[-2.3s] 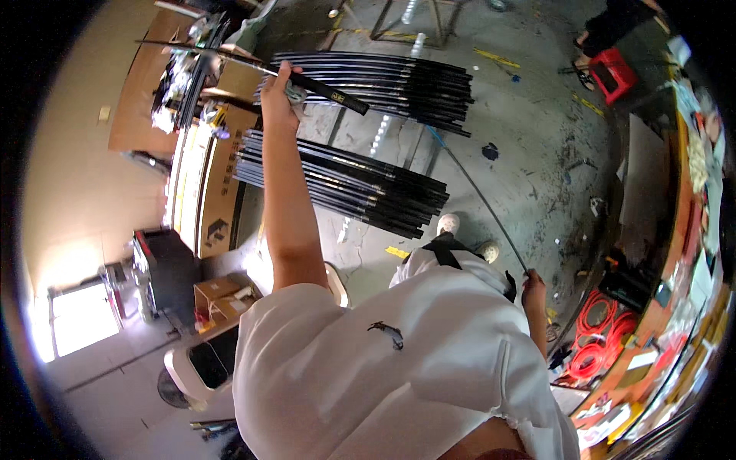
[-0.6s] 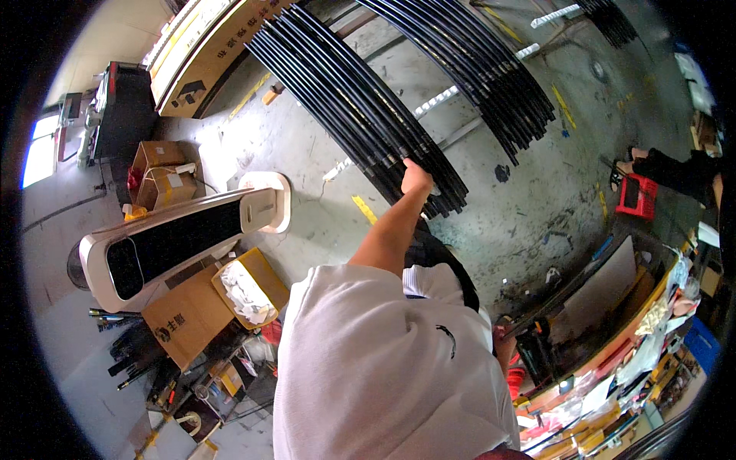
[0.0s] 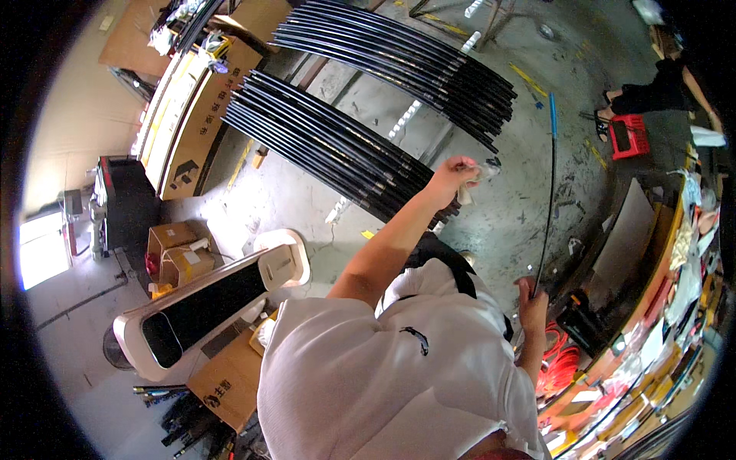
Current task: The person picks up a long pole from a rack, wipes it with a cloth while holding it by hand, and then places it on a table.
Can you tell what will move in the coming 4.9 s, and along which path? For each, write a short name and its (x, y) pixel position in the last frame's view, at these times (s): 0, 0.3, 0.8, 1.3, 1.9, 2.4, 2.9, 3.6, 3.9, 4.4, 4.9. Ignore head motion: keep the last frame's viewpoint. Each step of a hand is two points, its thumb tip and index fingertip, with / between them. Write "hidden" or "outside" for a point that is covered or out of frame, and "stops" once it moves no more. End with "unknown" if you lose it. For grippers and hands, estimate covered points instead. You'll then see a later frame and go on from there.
thin cleaning rod with blue tip: (549, 224) (547, 199) (570, 205) (575, 221) (576, 218) (581, 215) (602, 219) (635, 262) (612, 266) (560, 244) (566, 252)
stained white cloth: (467, 186) (521, 217) (522, 258) (518, 269) (525, 258) (528, 260) (528, 262) (539, 245) (513, 204) (616, 140) (676, 259)
left hand: (478, 172)/(475, 168) (520, 211)/(516, 207) (530, 247)/(529, 245) (521, 269)/(519, 255) (531, 257)/(524, 245) (539, 264)/(533, 246) (525, 270)/(525, 250) (551, 237)/(539, 230) (522, 190)/(510, 182) (638, 119)/(617, 121) (669, 264)/(674, 247)
right hand: (522, 281)/(522, 285) (522, 264)/(527, 257) (529, 269)/(534, 271) (537, 275)/(539, 279) (534, 276)/(540, 272) (534, 273)/(540, 270) (553, 274)/(552, 274) (582, 301)/(570, 309) (571, 319)/(553, 323) (539, 312)/(529, 319) (543, 313)/(529, 317)

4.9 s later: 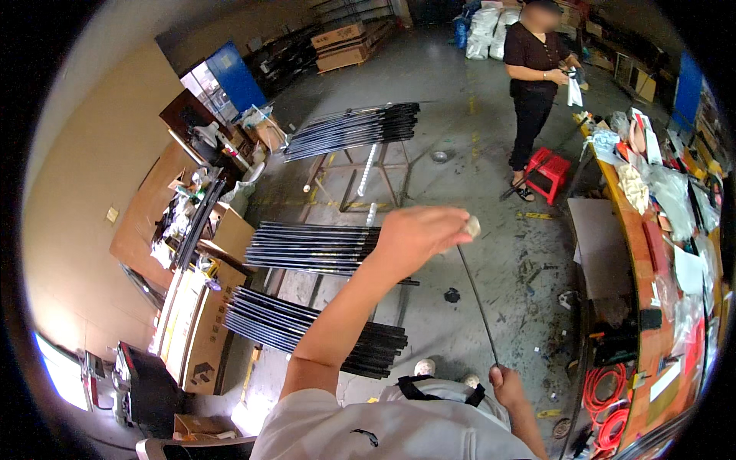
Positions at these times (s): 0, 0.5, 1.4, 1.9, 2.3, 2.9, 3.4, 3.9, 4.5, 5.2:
thin cleaning rod with blue tip: (481, 310) (493, 318) (496, 352) (471, 328) (474, 312) (469, 311) (501, 324) (529, 383) (557, 424) (595, 428)
stained white cloth: (470, 227) (478, 249) (480, 292) (480, 283) (486, 270) (488, 266) (465, 286) (435, 300) (445, 307) (441, 316)
black tapered pole: hidden hidden hidden hidden (335, 272) (333, 273) (329, 256) (355, 192) (348, 186) (381, 179)
left hand: (463, 238)/(455, 225) (478, 209)/(475, 195) (469, 288)/(480, 282) (388, 289)/(391, 295) (380, 275)/(370, 289) (379, 264)/(371, 277) (346, 250)/(349, 253) (367, 207)/(375, 199) (370, 204)/(376, 197) (423, 240)/(432, 239)
right hand: (492, 367)/(493, 380) (512, 375)/(505, 383) (492, 316)/(489, 317) (486, 292)/(487, 296) (490, 278)/(490, 283) (489, 275)/(490, 280) (472, 300)/(471, 304) (454, 313)/(454, 317) (457, 328)/(459, 331) (451, 303)/(452, 300)

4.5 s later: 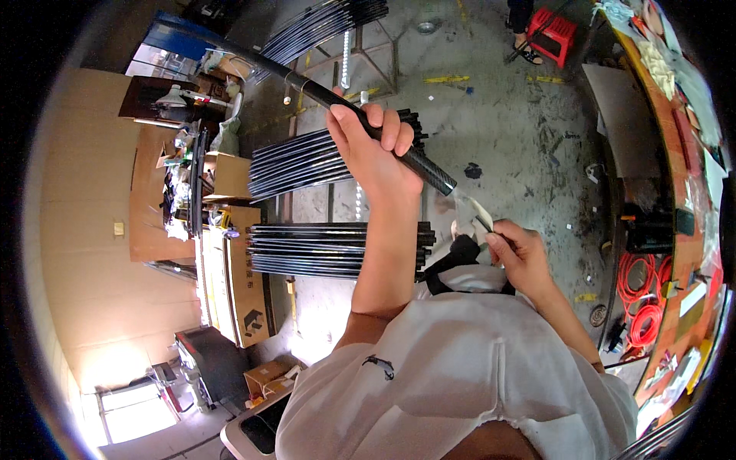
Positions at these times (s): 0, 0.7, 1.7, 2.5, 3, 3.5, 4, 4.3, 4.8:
thin cleaning rod with blue tip: (604, 367) (637, 373) (497, 228) (478, 206) (478, 201) (486, 213) (415, 163) (452, 208) (465, 204)
stained white cloth: (471, 212) (470, 227) hidden hidden hidden hidden hidden hidden hidden
black tapered pole: (311, 89) (350, 66) (361, 65) (304, 70) (319, 63) (359, 63) (314, 75) (339, 84) (319, 78)
left hand: (337, 107)/(345, 93) (427, 136)/(438, 131) (441, 136)/(451, 145) (323, 81)/(342, 83) (332, 72)/(349, 75) (384, 90)/(402, 96) (314, 79)/(329, 82) (345, 97)/(362, 102) (337, 96)/(354, 99)
right hand: (490, 238)/(493, 240) (479, 209)/(480, 203) (497, 224)/(494, 241) (526, 275)/(527, 288) (532, 274)/(529, 289) (502, 235)/(499, 256) (505, 263)/(506, 280) (473, 233)/(476, 255) (492, 254)/(490, 257)

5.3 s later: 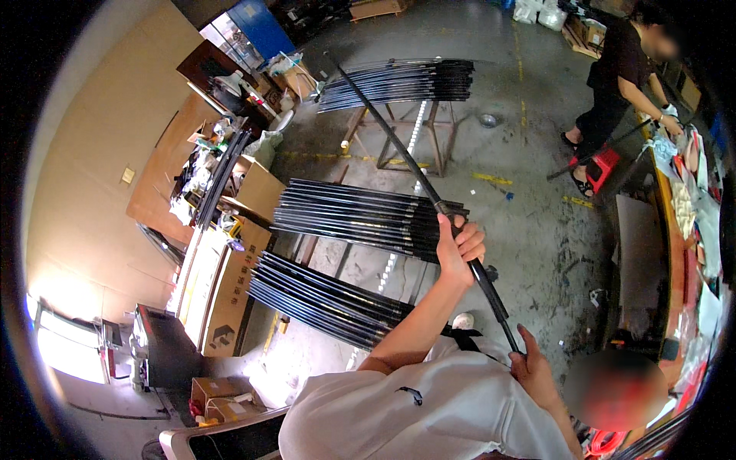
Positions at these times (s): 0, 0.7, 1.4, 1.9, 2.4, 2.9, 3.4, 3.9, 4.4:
thin cleaning rod with blue tip: (509, 336) (502, 336) (565, 456) outside (387, 52) (465, 184) (533, 426) (533, 408) (542, 411)
stained white cloth: hidden hidden (344, 45) (394, 21) (383, 26) (359, 59) (581, 294) (542, 277) (566, 268)
black tapered pole: (423, 181) (413, 177) (458, 207) (490, 204) (472, 220) (544, 202) (544, 234) (543, 230) (553, 227)
left hand: (440, 214)/(457, 226) (427, 204)/(445, 217) (428, 183)/(464, 183) (470, 132)/(487, 138) (379, 19)/(379, 22) (385, 42)/(392, 50) (553, 266)/(560, 264) (548, 237)/(553, 233) (562, 242)/(561, 232)
right hand: (514, 355)/(523, 327) (513, 364)/(524, 328) (539, 392)/(550, 398) (537, 437)/(542, 441) outside (523, 443)/(524, 451) (524, 365)/(534, 358) (523, 383)/(531, 376) (540, 392)/(539, 387)

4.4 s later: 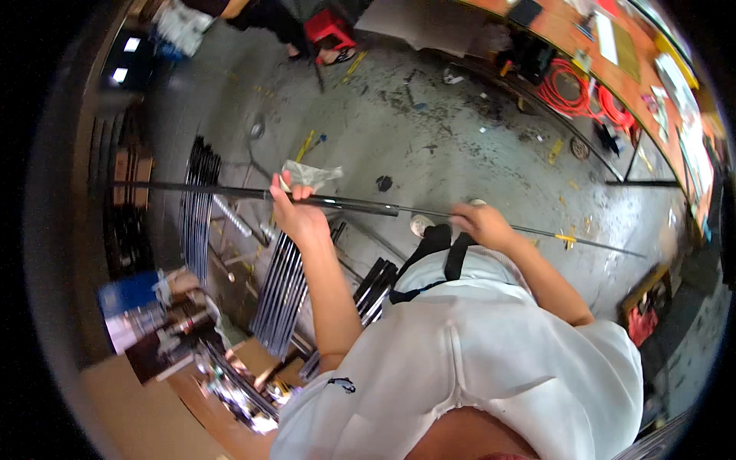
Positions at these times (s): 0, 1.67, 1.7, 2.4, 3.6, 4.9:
thin cleaning rod with blue tip: (489, 222) (488, 82) (490, 82) (497, 98) (460, 159) (460, 157)
stained white cloth: (311, 176) (412, 314) (411, 313) (343, 332) (284, 189) (268, 169)
black tapered pole: (259, 194) (361, 348) (361, 347) hidden hidden hidden
left hand: (270, 191)/(276, 176) (386, 309)/(392, 311) (386, 306)/(391, 310) (350, 331)/(351, 337) (252, 171)/(254, 175) (211, 172)/(218, 169)
right hand: (458, 221)/(456, 217) (534, 154)/(548, 156) (535, 154)/(549, 157) (539, 173)/(553, 178) (532, 199)/(541, 205) (531, 196)/(535, 201)

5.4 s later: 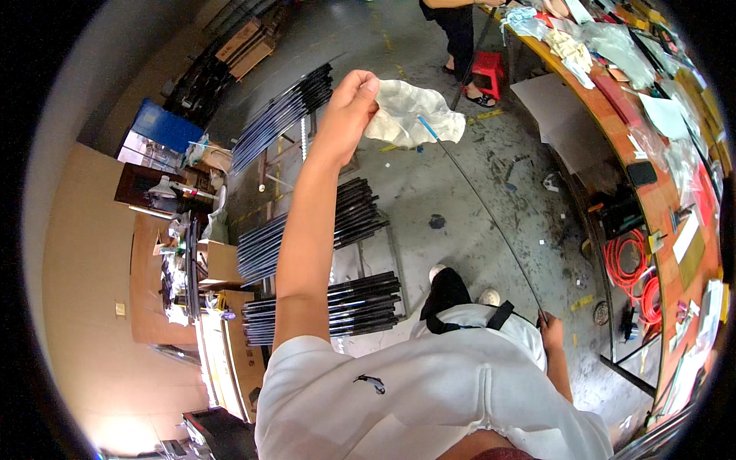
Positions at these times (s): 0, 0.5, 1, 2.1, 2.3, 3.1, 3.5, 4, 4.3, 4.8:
thin cleaning rod with blue tip: (511, 245) (517, 245) (520, 240) (510, 264) (514, 257) (497, 282) (490, 292) (469, 270) (472, 268) (541, 294)
stained white cloth: (412, 114) (451, 135) (452, 123) (436, 123) (450, 151) (458, 209) (454, 220) (473, 229) (474, 226) (456, 248)
black tapered pole: hidden hidden hidden hidden hidden hidden hidden (318, 264) (318, 268) (304, 220)
left hand: (375, 80)/(382, 85) (425, 145)/(419, 148) (395, 112)/(403, 106) (412, 79)/(428, 76) (427, 93)/(437, 95) (460, 212)/(474, 207) (428, 219)/(443, 211) (367, 247)/(374, 254) (360, 253)/(365, 254) (335, 214)/(340, 209)
right hand: (542, 320)/(541, 323) (545, 313)/(544, 319) (546, 313)/(546, 319) (539, 321)/(538, 326) (540, 318)/(539, 325) (475, 234)/(472, 207) (464, 235)/(460, 221) (474, 235)/(474, 228) (476, 230)/(477, 222) (464, 250)/(459, 240)

